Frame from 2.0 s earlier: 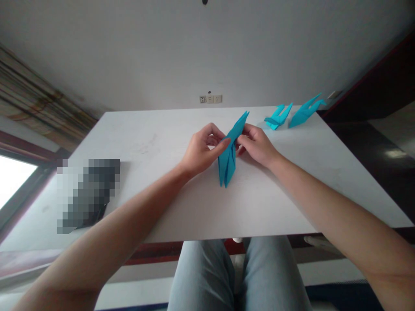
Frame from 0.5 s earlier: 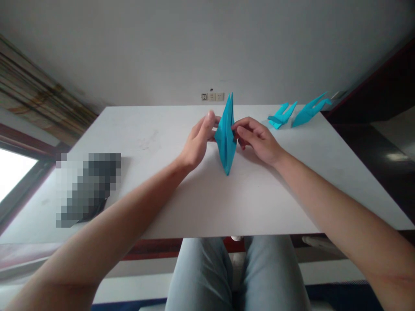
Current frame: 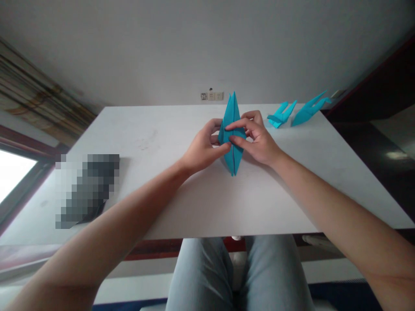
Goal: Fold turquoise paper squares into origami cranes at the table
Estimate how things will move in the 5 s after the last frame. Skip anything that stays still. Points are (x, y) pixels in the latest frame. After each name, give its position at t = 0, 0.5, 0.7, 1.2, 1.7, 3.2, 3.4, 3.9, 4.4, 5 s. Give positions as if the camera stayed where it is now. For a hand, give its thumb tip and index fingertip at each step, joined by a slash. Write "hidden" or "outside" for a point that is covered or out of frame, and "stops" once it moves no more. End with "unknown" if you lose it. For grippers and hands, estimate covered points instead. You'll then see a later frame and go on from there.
turquoise origami paper: (232, 134) (231, 132) (229, 131) (232, 128) (230, 131) (231, 128) (230, 128) (232, 124) (232, 124) (232, 128)
left hand: (236, 146)/(229, 128) (228, 131)/(219, 117) (226, 127)/(215, 120) (230, 135)/(218, 125) (227, 120)/(225, 130) (231, 129)/(216, 119) (229, 126)/(212, 116) (233, 135)/(222, 131) (229, 132)/(219, 133) (233, 134)/(225, 131)
right hand: (226, 139)/(226, 130) (225, 139)/(237, 118) (229, 133)/(240, 122) (237, 126)/(239, 123) (237, 126)/(238, 128) (238, 126)/(243, 114) (231, 137)/(239, 120) (234, 135)/(237, 130) (236, 128)/(232, 121) (232, 135)/(232, 130)

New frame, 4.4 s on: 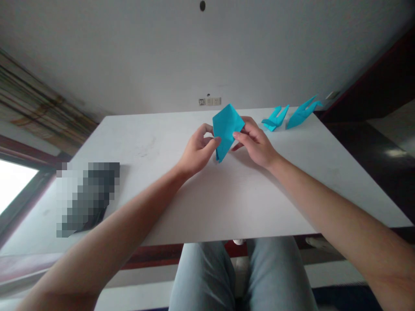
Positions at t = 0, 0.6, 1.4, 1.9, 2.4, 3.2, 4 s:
turquoise origami paper: (227, 130) (228, 133) (232, 139) (228, 133) (223, 136) (229, 122) (231, 128)
left hand: (224, 137)/(216, 138) (228, 139)/(221, 136) (227, 146)/(223, 127) (222, 135)/(215, 136) (228, 148)/(217, 117) (214, 129)/(209, 128) (213, 132)/(204, 124)
right hand: (230, 134)/(228, 126) (227, 140)/(228, 135) (227, 148)/(237, 142) (233, 134)/(235, 129) (238, 126)/(224, 129) (229, 144)/(238, 111) (250, 118)/(249, 103)

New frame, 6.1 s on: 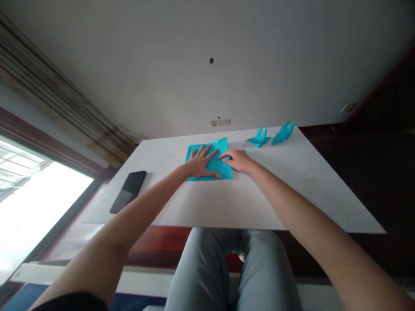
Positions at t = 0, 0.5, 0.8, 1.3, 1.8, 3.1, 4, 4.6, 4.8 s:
turquoise origami paper: (209, 161) (206, 157) (207, 148) (186, 144) (153, 155) stops
turquoise origami crane: (259, 139) (259, 139) (259, 139) (259, 139) (259, 139) (255, 124) (229, 146) (234, 142) (233, 142)
left hand: (221, 177)/(216, 150) (188, 152)/(176, 150) (191, 141)/(189, 153) (164, 140)/(166, 146) (163, 147)/(154, 144) (255, 133)/(247, 131) (228, 154)/(226, 140) (228, 148)/(222, 146) (228, 149)/(220, 147)
right hand: (222, 159)/(218, 158) (222, 157)/(215, 151) (222, 153)/(215, 145) (220, 153)/(219, 144) (220, 153)/(221, 149) (217, 158)/(216, 159) unknown

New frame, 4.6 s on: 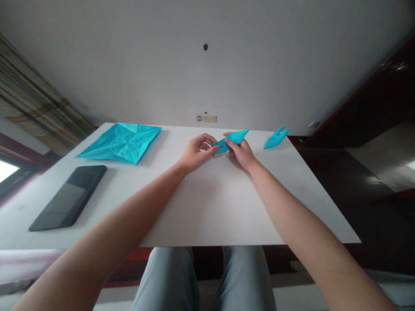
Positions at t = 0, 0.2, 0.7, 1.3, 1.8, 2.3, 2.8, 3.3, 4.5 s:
turquoise origami crane: (230, 142) (230, 141) (228, 141) (219, 137) (219, 146) (218, 155) (221, 151) (219, 150) (223, 148)
left hand: (222, 148)/(214, 145) (223, 149)/(212, 145) (218, 141)/(208, 144) (219, 146)/(213, 143) (213, 140)/(212, 144) (227, 152)/(217, 149) (221, 145)/(214, 146) stops
right hand: (223, 138)/(224, 136) (224, 136)/(225, 135) (223, 138)/(226, 134) (235, 129)/(225, 131) (221, 141)/(227, 135) (220, 143)/(221, 146) (222, 140)/(226, 142) (221, 141)/(227, 139) (226, 140)/(216, 137)

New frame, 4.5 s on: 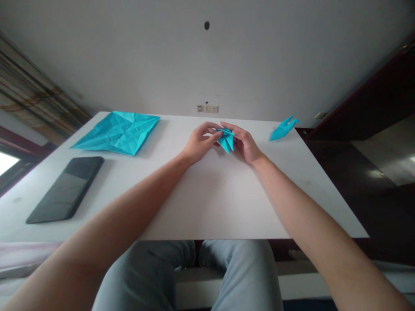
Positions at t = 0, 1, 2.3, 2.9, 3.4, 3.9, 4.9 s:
turquoise origami crane: (226, 139) (225, 133) (220, 129) (220, 127) (221, 127) (222, 128) (213, 124)
left hand: (225, 134)/(219, 130) (222, 138)/(224, 135) (219, 132)/(219, 136) (218, 131)/(218, 136) (219, 131)/(220, 136) (220, 133)/(221, 138) (209, 111)/(211, 121)
right hand: (230, 130)/(219, 127) (232, 124)/(227, 131) (221, 135)/(228, 128) (220, 137)/(227, 131) (220, 137)/(228, 130) (221, 136)/(231, 129) (218, 138)/(218, 139)

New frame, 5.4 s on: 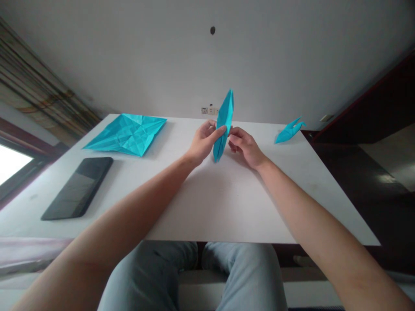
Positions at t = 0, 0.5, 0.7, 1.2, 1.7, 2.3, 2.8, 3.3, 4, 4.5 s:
turquoise origami crane: (224, 125) (226, 136) (226, 134) (228, 141) (225, 143) (226, 142) (228, 138) (229, 138) (235, 132) (226, 144)
left hand: (227, 125)/(219, 131) (229, 132)/(217, 129) (229, 133)/(215, 128) (228, 129)/(219, 135) (227, 130)/(219, 135) (226, 128)/(217, 134) (231, 144)/(219, 132) (225, 133)/(216, 130) (226, 129)/(219, 140) (232, 134)/(216, 140)
right hand: (227, 137)/(228, 139) (228, 133)/(234, 130) (228, 134)/(231, 129) (226, 135)/(231, 133) (226, 143)/(231, 137) (225, 137)/(232, 130) (229, 132)/(236, 123) (232, 130)/(234, 130) (238, 126)/(240, 129) (231, 130)/(239, 135)

